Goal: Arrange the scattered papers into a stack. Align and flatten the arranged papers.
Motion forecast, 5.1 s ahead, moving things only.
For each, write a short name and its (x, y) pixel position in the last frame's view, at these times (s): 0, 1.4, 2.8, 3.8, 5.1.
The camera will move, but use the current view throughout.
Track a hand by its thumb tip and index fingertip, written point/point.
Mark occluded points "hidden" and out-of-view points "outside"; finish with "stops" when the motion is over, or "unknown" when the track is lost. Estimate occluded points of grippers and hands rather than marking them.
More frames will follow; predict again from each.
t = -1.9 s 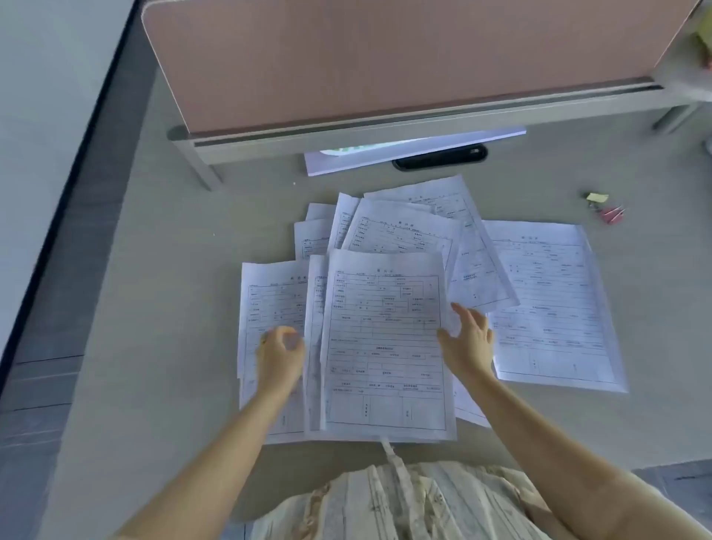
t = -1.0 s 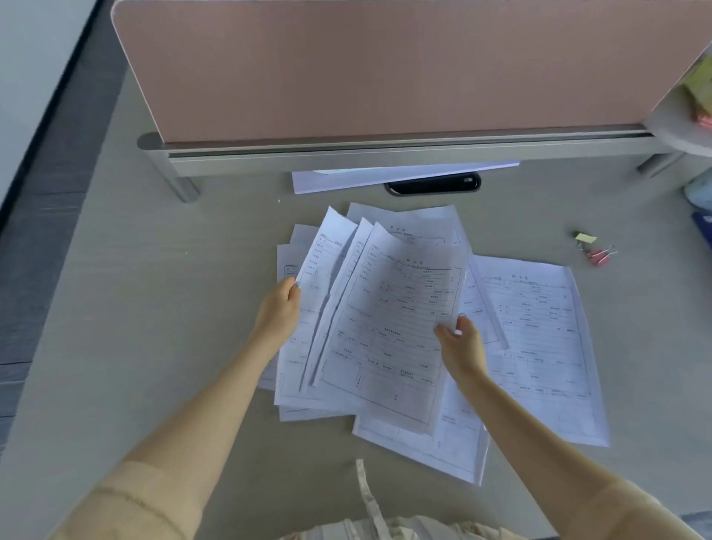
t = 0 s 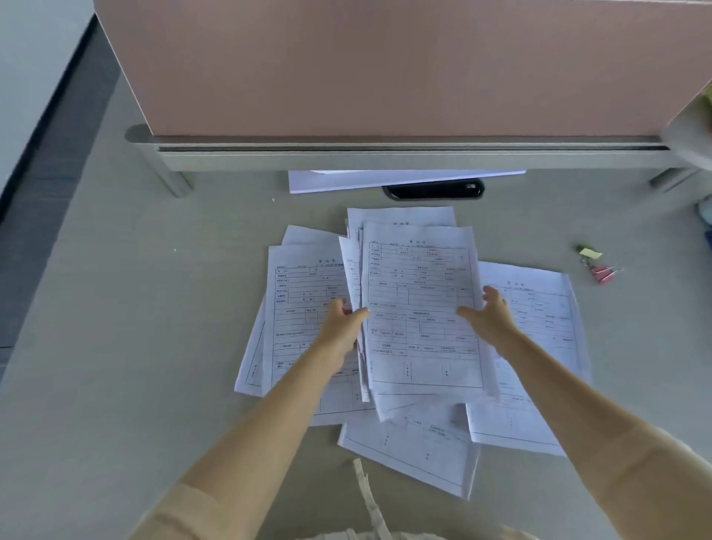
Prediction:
stack of printed paper forms: (421, 317) (340, 329) (395, 404) (474, 418) (478, 404)
left hand: (369, 309)/(352, 302) (283, 313)/(284, 302) (356, 382)/(342, 380) (419, 350)/(421, 333) (393, 310)/(411, 328)
right hand: (457, 306)/(481, 288) (393, 350)/(387, 343) (458, 426)/(443, 416) (569, 374)/(544, 343) (567, 316)/(547, 323)

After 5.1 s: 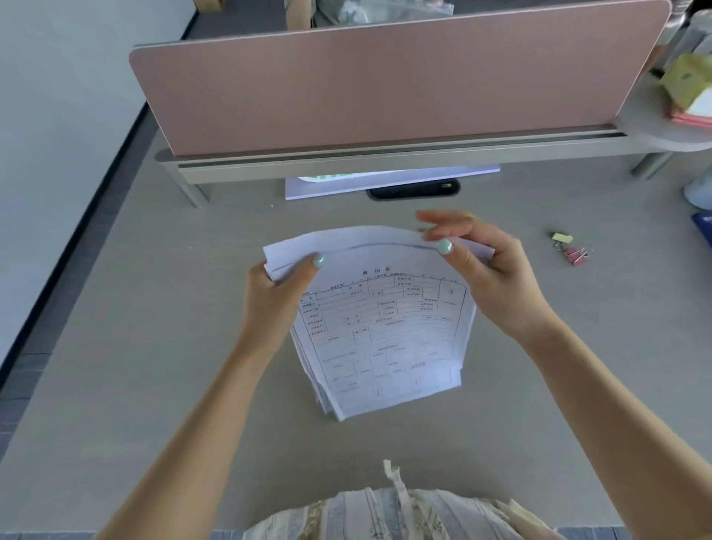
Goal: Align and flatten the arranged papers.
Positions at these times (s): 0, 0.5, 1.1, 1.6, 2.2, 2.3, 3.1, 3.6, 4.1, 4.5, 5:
stack of printed paper forms: (382, 323) (379, 283) (369, 278) (376, 265) (381, 274) (381, 277) (379, 292) (386, 289) (391, 272) (384, 272) (396, 295)
left hand: (319, 254)/(326, 262) (313, 242)/(317, 248) (265, 205)/(290, 215) (314, 238)/(324, 227) (344, 279)/(337, 258) (343, 281)/(338, 261) (316, 227)/(340, 241) (316, 212)/(279, 250) (349, 266)/(351, 246) (344, 272)/(342, 253) (350, 279)/(357, 268)
right hand: (432, 238)/(416, 244) (444, 218)/(443, 223) (438, 237)/(432, 213) (435, 234)/(421, 233) (420, 253)/(418, 243) (420, 263)/(415, 252) (442, 215)/(444, 206) (424, 235)/(421, 238) (423, 248)/(420, 238) (420, 265)/(416, 254) (444, 242)/(427, 247)

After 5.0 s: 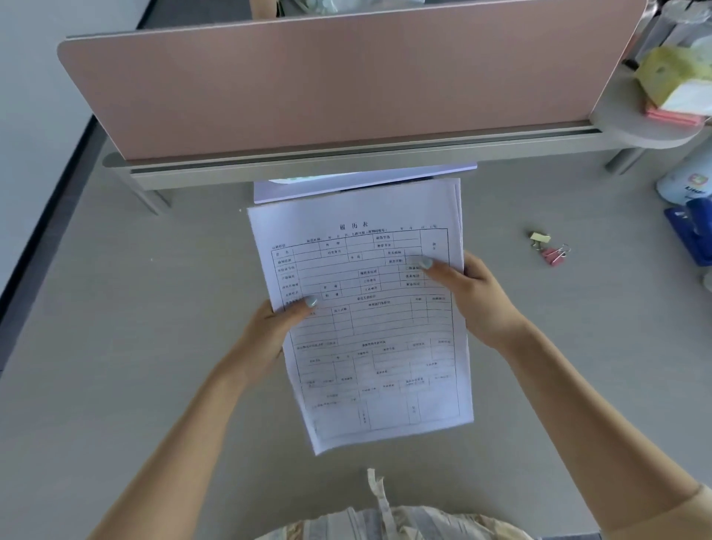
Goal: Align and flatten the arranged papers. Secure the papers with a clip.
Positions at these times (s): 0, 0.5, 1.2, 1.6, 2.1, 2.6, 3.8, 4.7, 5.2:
stack of printed paper forms: (369, 315) (392, 358) (390, 370) (394, 376) (353, 385) (349, 385) (334, 397) (328, 391) (327, 392)
yellow binder clip: (540, 237) (540, 237) (538, 235) (491, 250) (422, 273) (317, 286) (319, 288) (320, 301) (320, 302)
left hand: (320, 300)/(328, 286) (331, 274)/(344, 283) (343, 278)/(338, 302) (335, 292)/(344, 306) (292, 302)/(283, 325) (331, 300)/(331, 317) (322, 305)/(334, 323) (311, 298)/(319, 320) (307, 303)/(304, 331)
right hand: (418, 258)/(401, 264) (429, 304)/(418, 305) (532, 241)/(538, 228) (472, 280)/(470, 273) (434, 273)/(422, 278) (321, 275)/(324, 286) (315, 271)/(348, 289) (315, 283)/(350, 287) (324, 290)/(337, 299)

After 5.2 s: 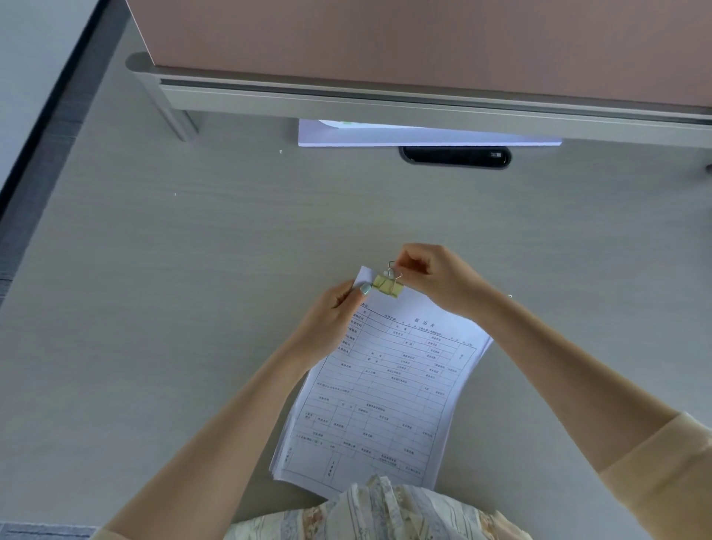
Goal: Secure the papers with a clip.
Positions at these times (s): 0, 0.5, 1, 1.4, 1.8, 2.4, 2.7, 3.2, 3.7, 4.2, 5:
stack of printed paper forms: (380, 387) (382, 379) (370, 378) (364, 381) (373, 377) (373, 377) (373, 377) (372, 384) (382, 391) (378, 394) (371, 397)
yellow binder clip: (387, 286) (403, 276) (374, 273) (350, 272) (350, 270) (350, 270) (350, 270) (342, 275) hidden hidden (331, 280)
pink binder clip: hidden (506, 305) (505, 308) (505, 310) (477, 305) (436, 288) (447, 287) (457, 288) (450, 293) (444, 309) (434, 305)
left hand: (367, 282)/(357, 311) (382, 269)/(380, 296) (365, 294)/(350, 316) (337, 292)/(330, 293) (416, 292)/(412, 286) (433, 282)/(440, 303) (419, 289)/(403, 279) (404, 291)/(387, 300) (418, 303)/(395, 292) (410, 302)/(389, 312) (406, 297)/(404, 310)
right hand: (388, 270)/(402, 283) (380, 287)/(398, 290) (450, 256)/(444, 253) (494, 306)/(495, 312) (473, 287)/(482, 310) (438, 270)/(437, 308) (444, 272)/(449, 302) (450, 274)/(440, 297) (433, 271)/(461, 290) (425, 290)/(465, 300) (414, 318)/(415, 301)

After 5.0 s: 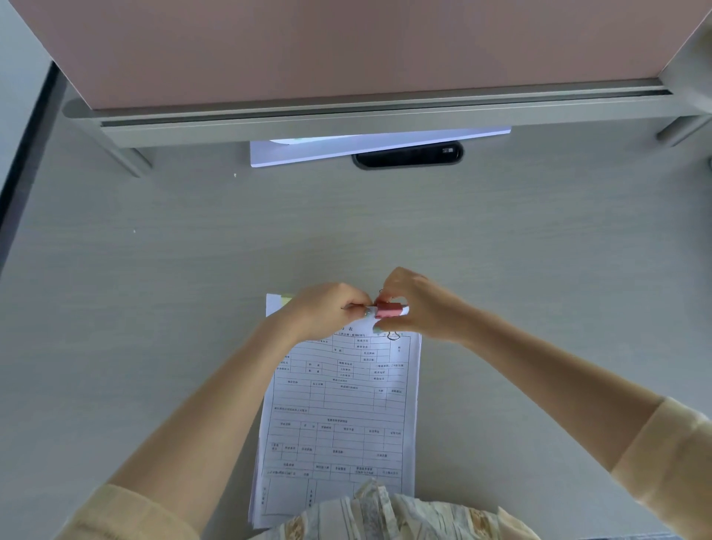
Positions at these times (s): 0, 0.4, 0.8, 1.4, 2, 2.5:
stack of printed paper forms: (339, 410) (342, 415) (351, 424) (345, 400) (447, 263) (475, 248)
yellow binder clip: (286, 298) (277, 306) (275, 307) (271, 307) (392, 173) (424, 167)
pink binder clip: (388, 311) (383, 305) (376, 306) (353, 283) (473, 162) (491, 165)
left hand: (365, 306)/(366, 318) (362, 303)/(362, 317) (357, 306)/(358, 326) (270, 320)/(248, 297) (383, 288)/(378, 301) (414, 266)/(407, 276)
right hand: (374, 326)/(376, 308) (362, 311)/(377, 313) (357, 315)/(361, 294) (407, 396)/(392, 391) (502, 268)/(496, 265) (529, 254)/(522, 262)

